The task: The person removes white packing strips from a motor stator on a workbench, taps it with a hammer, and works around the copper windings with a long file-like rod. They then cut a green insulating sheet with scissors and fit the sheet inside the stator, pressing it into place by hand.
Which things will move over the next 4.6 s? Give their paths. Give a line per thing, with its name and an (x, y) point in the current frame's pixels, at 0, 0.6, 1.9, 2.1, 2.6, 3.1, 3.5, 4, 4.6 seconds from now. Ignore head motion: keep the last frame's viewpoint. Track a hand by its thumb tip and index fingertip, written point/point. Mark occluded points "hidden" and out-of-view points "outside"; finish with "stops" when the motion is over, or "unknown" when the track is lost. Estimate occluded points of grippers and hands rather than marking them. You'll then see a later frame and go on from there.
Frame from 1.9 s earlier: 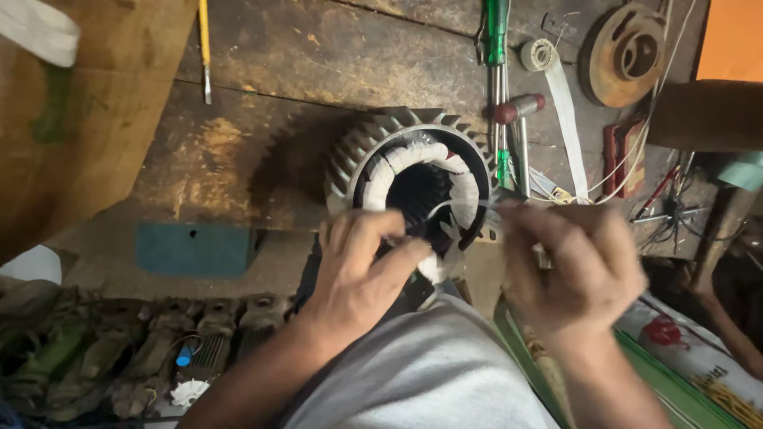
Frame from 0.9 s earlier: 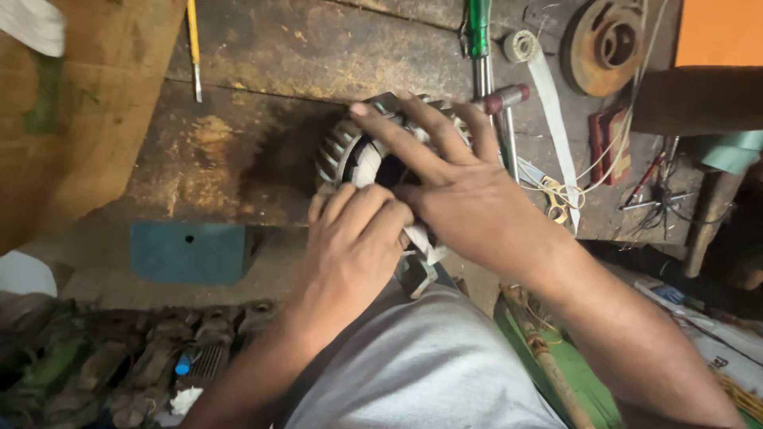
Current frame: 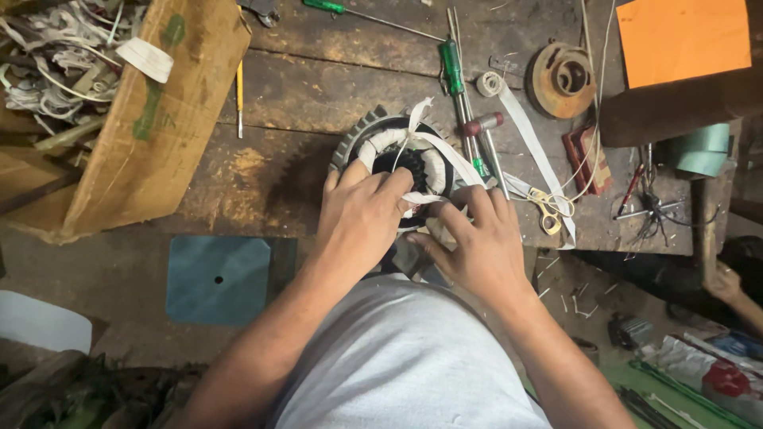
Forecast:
loose white cloth tape strip: (444, 150) (441, 174) (484, 266) (432, 214) (423, 256) (425, 248) (426, 274) (432, 249) (440, 272)
left hand: (405, 201)/(400, 195) (408, 193)/(407, 183) (419, 196)/(403, 174) (416, 194)/(403, 172) (421, 198)/(412, 187) (422, 220)/(409, 208) (391, 254)/(399, 234) (439, 293)/(446, 273) (402, 250)/(404, 237)
right hand: (420, 241)/(438, 218) (440, 271)/(435, 271) (536, 277)/(529, 253) (435, 240)/(437, 220) (433, 327)/(439, 317) (391, 328)/(417, 321) (446, 356)/(454, 334) (452, 274)/(442, 248) (434, 257)/(420, 242)

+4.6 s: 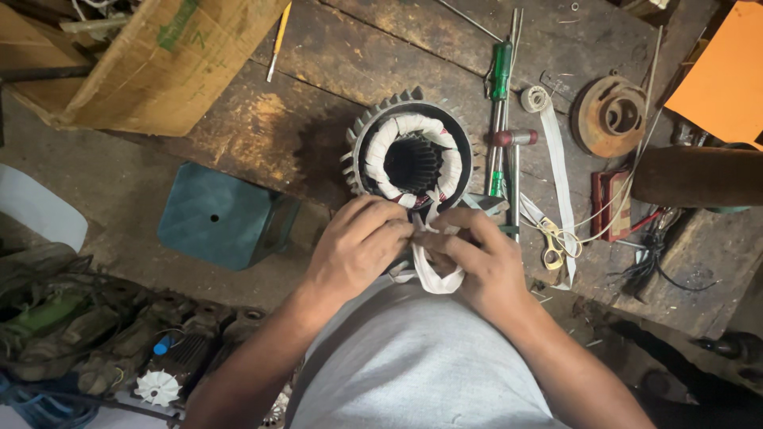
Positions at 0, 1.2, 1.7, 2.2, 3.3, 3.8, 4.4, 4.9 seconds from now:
loose white cloth tape strip: (434, 272) (440, 209) (487, 260) (565, 274) (430, 221) (432, 228) (437, 235) (439, 235)
thin bent wire needle: hidden hidden hidden hidden (456, 183) (426, 178) (420, 178) hidden
left hand: (402, 238)/(408, 226) (415, 215)/(409, 198) (405, 196)/(417, 198) (399, 194)/(411, 188) (412, 213)/(428, 201) (423, 230)/(428, 218) (430, 236)/(431, 236) (432, 235)/(434, 233)
right hand: (432, 255)/(423, 236) (444, 211)/(444, 186) (522, 309)/(510, 298) (687, 361)/(699, 333) (495, 199)/(493, 187) (450, 187)/(455, 173) (449, 198)/(436, 176) (457, 212)/(435, 182)

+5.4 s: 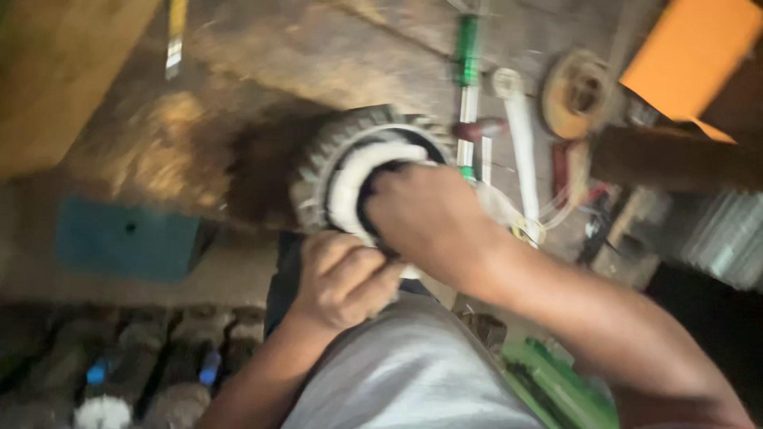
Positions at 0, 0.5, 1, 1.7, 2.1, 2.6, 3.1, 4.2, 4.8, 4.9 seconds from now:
finned motor stator: (376, 181) (362, 178) (366, 174) (383, 178) (399, 186) (393, 182) (396, 187) (384, 181) (377, 188) (377, 188)
loose white cloth tape strip: (409, 269) (436, 175) (425, 160) (388, 231) (446, 203) (446, 174) (447, 183) (437, 249) (418, 285) (415, 279)
thin bent wire needle: hidden hidden hidden hidden (416, 172) (436, 255) (450, 314) hidden hidden hidden
left hand: (397, 273)/(404, 265) (368, 235)/(379, 244) (360, 223)/(363, 235) (376, 226)/(376, 214) (406, 225)/(398, 215) (414, 210)/(404, 197) (419, 205)/(399, 189) (393, 231)/(391, 210) (400, 268)/(390, 255) (387, 272)/(392, 262)
right hand: (397, 223)/(397, 223) (359, 197)/(362, 194) (351, 195)/(357, 193) (370, 191)/(370, 187) (442, 261)/(455, 228) (421, 227)/(432, 223) (448, 309)/(450, 299) (483, 248)/(473, 259) (435, 413)/(446, 396) (444, 403)/(447, 394)

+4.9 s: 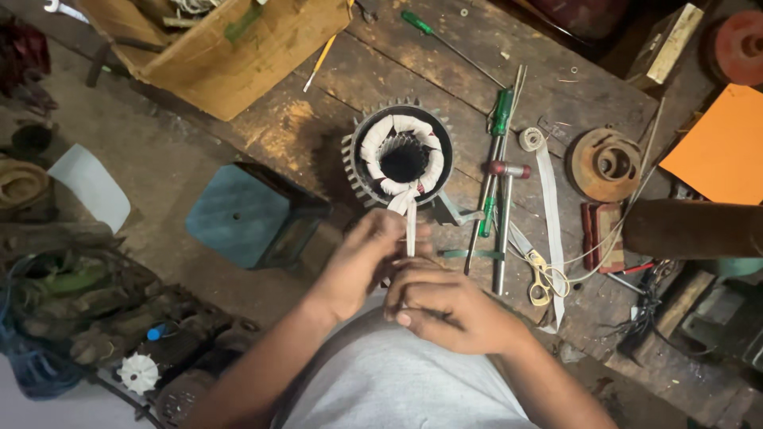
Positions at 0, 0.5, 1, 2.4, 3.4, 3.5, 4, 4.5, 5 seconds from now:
loose white cloth tape strip: (410, 224) (387, 212) (391, 217) (384, 219) (420, 200) (397, 215) (378, 227) (397, 216) (399, 219)
small red-tipped hammer: (504, 214) (506, 200) (485, 260) (554, 184) (525, 237) stops
left hand: (394, 225)/(402, 225) (351, 187)/(367, 209) (364, 196)/(367, 217) (370, 209)/(355, 201) (384, 208)/(386, 187) (392, 195)/(406, 182) (411, 194)/(412, 189) (413, 180)/(430, 177) (422, 177)/(431, 182)
right hand: (405, 321)/(412, 324) (497, 209)/(515, 180) (510, 267)/(487, 238) (552, 227)/(551, 197) (446, 208)/(437, 192) (423, 238)/(414, 219) (434, 276)/(447, 265) (429, 284)/(438, 261) (433, 265)/(441, 249)

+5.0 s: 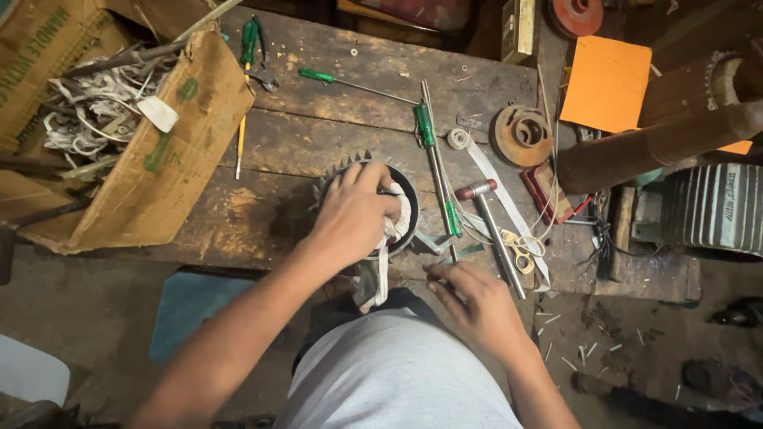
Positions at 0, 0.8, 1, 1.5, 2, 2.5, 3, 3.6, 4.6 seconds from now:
left hand: (385, 216)/(395, 216) (373, 239)/(365, 222) (393, 240)/(382, 229) (389, 262)/(382, 254) (384, 253)/(384, 245) (389, 254)/(390, 244) (383, 247)/(386, 232) (377, 221)/(377, 214) (377, 253)/(391, 240)
right hand: (431, 289)/(431, 271) (382, 209)/(392, 183) (406, 194)/(414, 184) (407, 261)/(406, 261) (405, 266)/(410, 261) (416, 257)/(412, 241) (410, 239)/(402, 231) (403, 219)/(393, 205) (422, 246)/(405, 236)

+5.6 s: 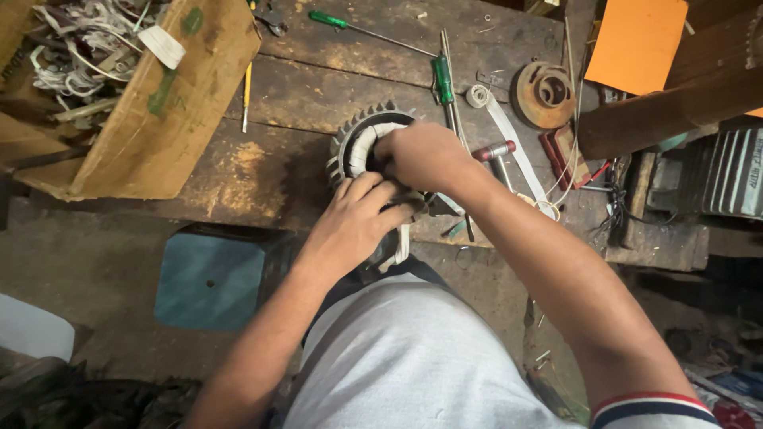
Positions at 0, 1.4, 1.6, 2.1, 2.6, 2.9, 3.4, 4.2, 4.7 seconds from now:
loose white cloth tape strip: (403, 238) (401, 228) (400, 223) (401, 205) (404, 231) (404, 260) (390, 232) (418, 208) (469, 240)
left hand: (396, 222)/(412, 211) (390, 172)/(395, 160) (410, 169)/(401, 158) (399, 146)/(388, 142) (393, 225)/(389, 228) (399, 227)/(392, 221) (398, 239)/(385, 240) (395, 206)/(385, 189) (380, 233)/(376, 216)
right hand: (395, 170)/(382, 162) (424, 226)/(438, 215) (397, 241)/(406, 230) (378, 285)/(398, 276) (431, 330)/(435, 309) (425, 244)/(410, 226) (398, 228)/(389, 213) (441, 210)/(433, 207) (478, 241)/(476, 255)

